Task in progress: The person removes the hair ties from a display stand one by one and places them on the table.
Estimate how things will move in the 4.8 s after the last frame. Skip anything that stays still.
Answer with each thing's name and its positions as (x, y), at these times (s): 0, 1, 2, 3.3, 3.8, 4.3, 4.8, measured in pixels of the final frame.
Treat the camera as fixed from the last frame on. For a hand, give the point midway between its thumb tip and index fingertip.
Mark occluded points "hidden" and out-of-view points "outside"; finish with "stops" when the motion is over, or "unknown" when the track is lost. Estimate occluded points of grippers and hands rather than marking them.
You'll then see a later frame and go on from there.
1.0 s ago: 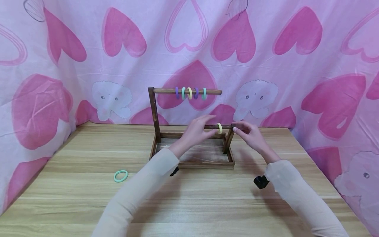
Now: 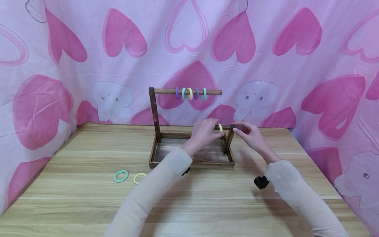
yellow hair tie: (220, 128) (210, 126) (198, 126) (186, 132) (185, 137) (188, 146) (189, 156)
left hand: (224, 128) (214, 126) (203, 128) (190, 131) (189, 138) (192, 147) (194, 158)

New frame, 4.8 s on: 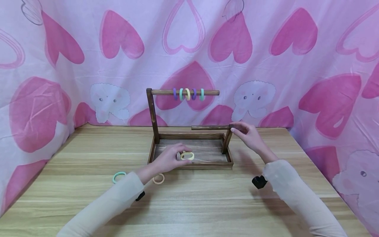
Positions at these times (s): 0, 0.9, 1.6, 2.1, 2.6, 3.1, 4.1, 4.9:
yellow hair tie: (187, 156) (183, 174) (181, 179) stops
left hand: (192, 158) (187, 177) (186, 182) (185, 182) (181, 166) (165, 154) (156, 158) (155, 157)

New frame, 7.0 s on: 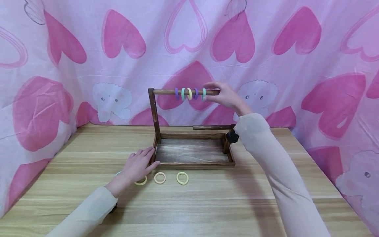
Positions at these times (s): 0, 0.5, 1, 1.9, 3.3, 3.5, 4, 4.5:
mint green hair tie: (204, 94) (204, 93) (205, 93) (216, 92) (233, 99) (234, 100) (233, 105) (232, 109)
right hand: (204, 91) (203, 92) (203, 92) (214, 91) (231, 97) (232, 99) (232, 104) (233, 109)

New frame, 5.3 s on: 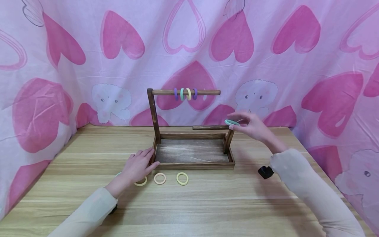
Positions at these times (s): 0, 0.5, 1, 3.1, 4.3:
mint green hair tie: (232, 122) (232, 128) (227, 139) (203, 177) (201, 180)
right hand: (230, 122) (229, 127) (225, 140) (200, 180) (198, 178)

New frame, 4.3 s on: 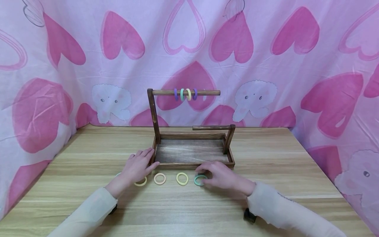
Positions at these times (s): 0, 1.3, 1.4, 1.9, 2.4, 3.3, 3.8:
right hand: (198, 178) (215, 134) (216, 131) (221, 119) (227, 106) (224, 88) (215, 83)

